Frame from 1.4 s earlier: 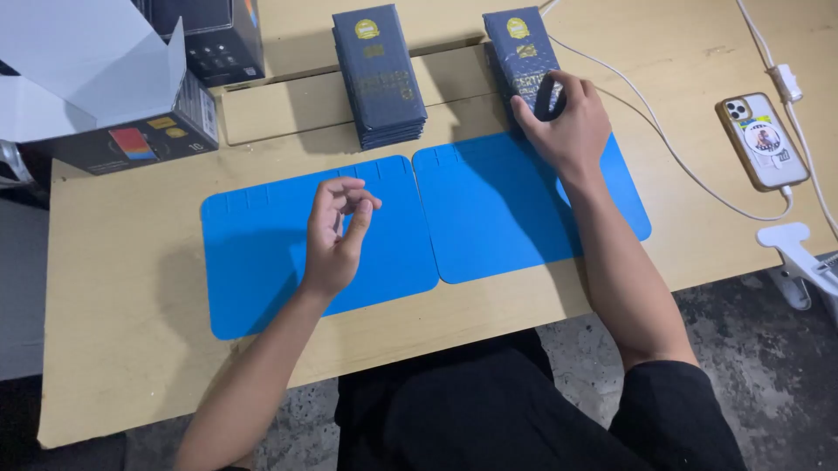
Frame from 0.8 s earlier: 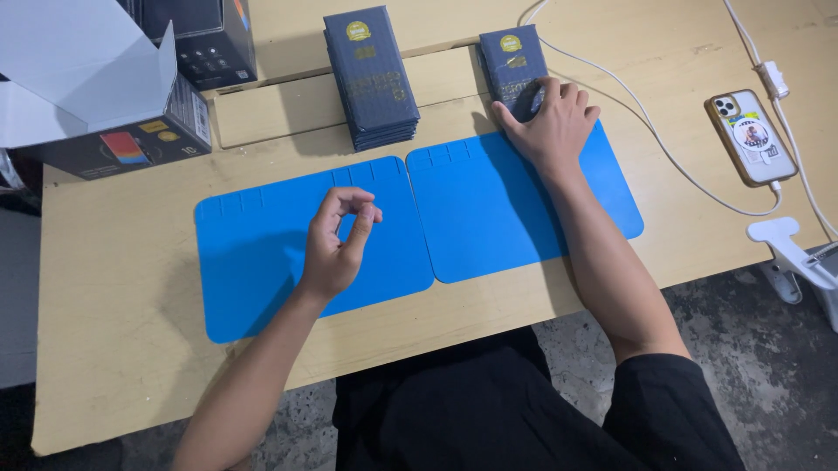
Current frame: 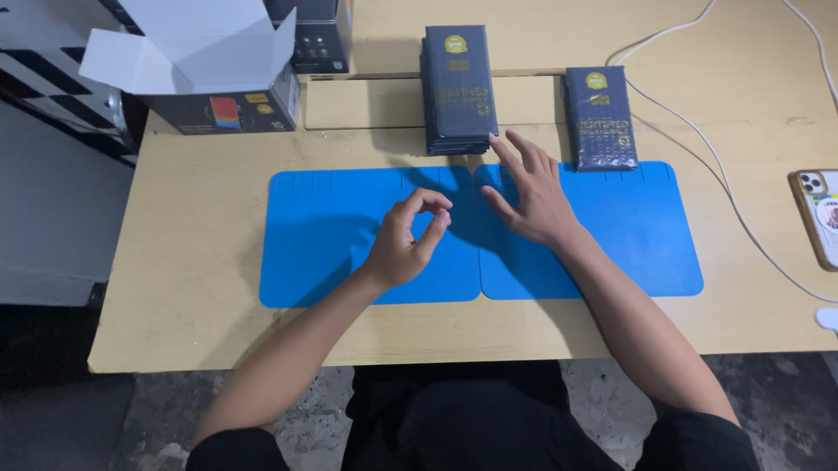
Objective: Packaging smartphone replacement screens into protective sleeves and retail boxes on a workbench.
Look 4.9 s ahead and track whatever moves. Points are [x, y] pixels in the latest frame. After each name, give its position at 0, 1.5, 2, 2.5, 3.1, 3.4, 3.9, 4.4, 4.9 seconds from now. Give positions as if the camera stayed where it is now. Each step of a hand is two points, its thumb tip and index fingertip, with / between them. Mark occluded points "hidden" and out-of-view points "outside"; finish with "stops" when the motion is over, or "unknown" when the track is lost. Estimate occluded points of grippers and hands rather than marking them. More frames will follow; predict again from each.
dark bubble sleeve with gold print: [462, 81] [486, 120] [411, 199] [443, 212] [452, 228] [454, 235] [455, 232] [457, 226] [431, 212]
left hand: [446, 214]/[451, 211] [447, 210]/[446, 205] [458, 221]/[378, 150] [473, 243]/[416, 148] [466, 262]/[480, 194] [471, 267]/[483, 199] [469, 263]/[481, 196] [473, 255]/[481, 191] [448, 236]/[450, 174]
right hand: [483, 189]/[488, 138] [507, 172]/[510, 143] [463, 252]/[453, 230] [509, 205]/[474, 179] [509, 200]/[474, 185] [504, 206]/[484, 211] [504, 192]/[491, 211] [510, 178]/[499, 189] [486, 203]/[498, 158]

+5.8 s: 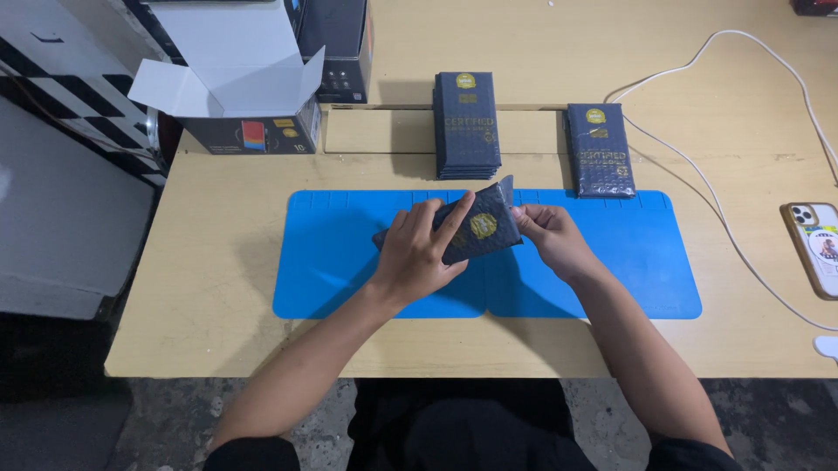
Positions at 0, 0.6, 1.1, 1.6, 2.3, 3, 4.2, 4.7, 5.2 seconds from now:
dark bubble sleeve with gold print: [453, 229] [439, 212] [464, 249] [457, 238] [468, 231] [442, 222] [363, 174] stops
phone replacement screen with flex cable: hidden hidden hidden hidden hidden [595, 178] [564, 215] [502, 238] [489, 233]
left hand: [463, 251]/[477, 197] [444, 239]/[450, 182] [477, 284]/[478, 207] [455, 264]/[480, 213] [466, 264]/[478, 205] [446, 256]/[442, 198] [382, 182]/[356, 161] [431, 204]/[427, 179] [461, 249]/[471, 224]
right hand: [507, 203]/[499, 235] [511, 207]/[508, 191] [492, 250]/[482, 230] [505, 245]/[506, 240] [513, 225]/[505, 234] [668, 170]/[636, 170] [627, 151]/[599, 164] [543, 192]/[523, 204] [519, 209]/[494, 215]

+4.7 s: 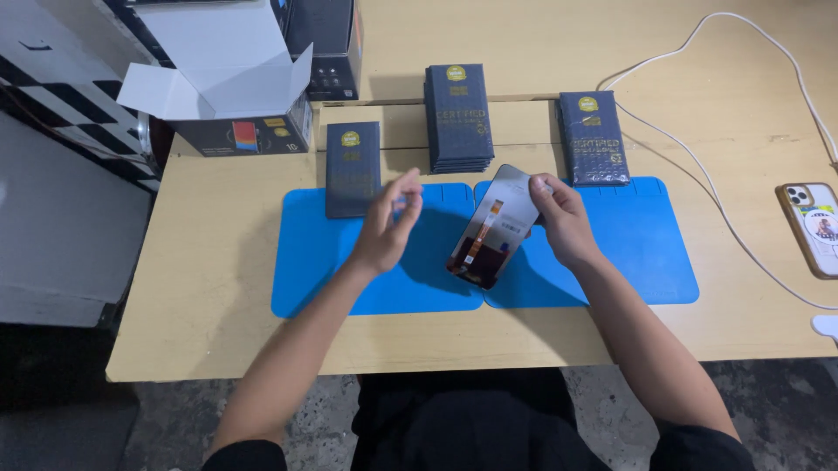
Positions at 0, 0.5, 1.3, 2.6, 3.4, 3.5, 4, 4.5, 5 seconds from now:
phone replacement screen with flex cable: [495, 228] [482, 223] [459, 183] [470, 174] [464, 175] [464, 175] [465, 175] [477, 165] [481, 162]
left hand: [422, 196]/[417, 171] [454, 240]/[463, 215] [460, 246]/[467, 213] [465, 240]/[489, 255] [472, 245]/[470, 253] [475, 242]/[472, 251] [480, 245]/[469, 249] [460, 230]/[476, 240] [470, 246]/[488, 246]
right hand: [535, 180]/[515, 193] [510, 197]/[486, 205] [483, 231]/[469, 220] [494, 218]/[480, 204] [479, 230]/[470, 208] [477, 233]/[470, 210] [470, 241]/[468, 216] [488, 223]/[482, 201] [500, 216]/[493, 196]

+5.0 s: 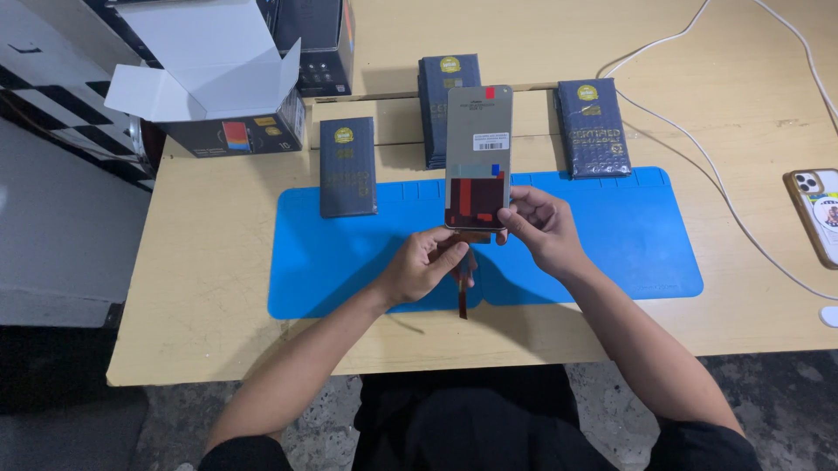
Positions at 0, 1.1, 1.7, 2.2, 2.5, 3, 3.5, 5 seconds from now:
phone replacement screen with flex cable: [478, 158] [493, 147] [451, 175] [448, 177] [457, 170] [441, 216] [444, 233] [450, 226]
left hand: [468, 246]/[486, 245] [471, 272]/[486, 265] [449, 247]/[455, 212] [465, 257]/[469, 227] [463, 250]/[482, 246] [470, 262]/[476, 262] [472, 267]/[463, 257] [451, 241]/[451, 240]
right hand: [498, 213]/[492, 192] [506, 193]/[499, 177] [480, 230]/[469, 210] [475, 232]/[464, 212] [484, 221]/[471, 207] [479, 242]/[471, 246] [479, 246]/[471, 261] [472, 274]/[468, 275]

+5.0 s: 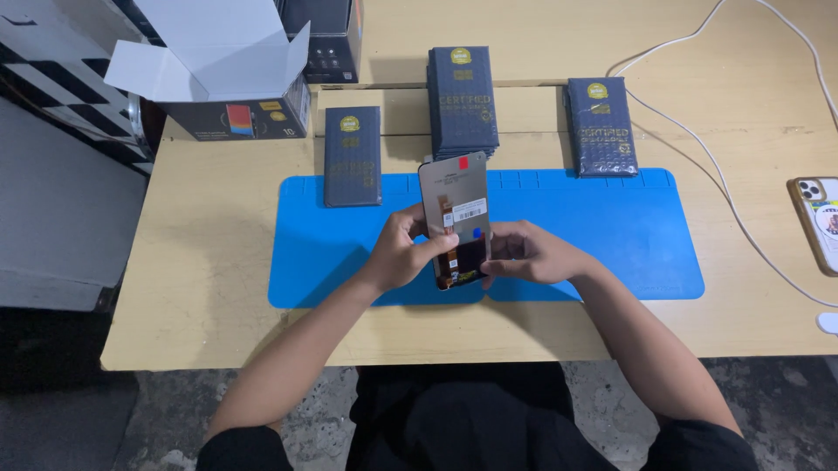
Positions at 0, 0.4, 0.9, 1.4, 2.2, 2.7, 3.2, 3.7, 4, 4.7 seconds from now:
phone replacement screen with flex cable: [457, 220] [448, 231] [456, 186] [456, 209] [494, 264] [489, 262] [474, 237] [473, 243] [482, 262] [495, 282]
left hand: [459, 234]/[457, 233] [444, 213]/[431, 241] [440, 193]/[439, 185] [468, 228]/[462, 186] [511, 316]/[520, 271] [499, 266]/[503, 288] [472, 236]/[485, 224] [470, 239]/[483, 230] [487, 266]/[497, 233] [501, 288]/[513, 275]
right hand: [478, 269]/[473, 269] [476, 280]/[473, 280] [475, 249]/[464, 229] [461, 282]/[464, 236] [498, 213]/[500, 252] [471, 226]/[473, 225] [477, 260]/[473, 187] [466, 282]/[483, 180] [485, 252]/[497, 173] [519, 204]/[492, 222]

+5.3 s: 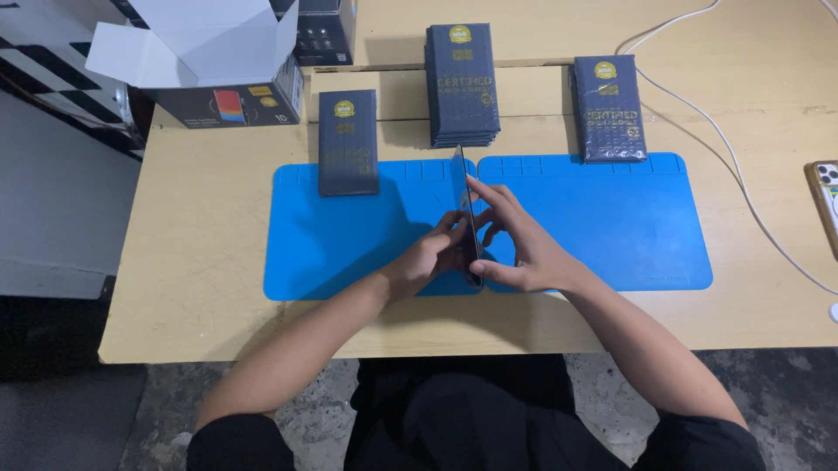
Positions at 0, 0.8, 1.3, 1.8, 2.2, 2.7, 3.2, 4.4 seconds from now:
phone replacement screen with flex cable: [469, 216] [475, 222] [471, 217] [452, 198] [449, 208] [460, 223] [442, 237] [454, 217]
left hand: [467, 209]/[483, 204] [471, 211]/[478, 249] [467, 210]/[471, 248] [460, 190]/[449, 214] [454, 209]/[446, 233] [475, 246]/[452, 238] [444, 238]/[420, 249] [469, 242]/[446, 181]
right hand: [469, 270]/[469, 177] [489, 250]/[468, 188] [466, 292]/[466, 183] [469, 250]/[472, 176] [455, 279]/[452, 192] [463, 289]/[456, 188] [472, 296]/[438, 212] [465, 288]/[456, 191]

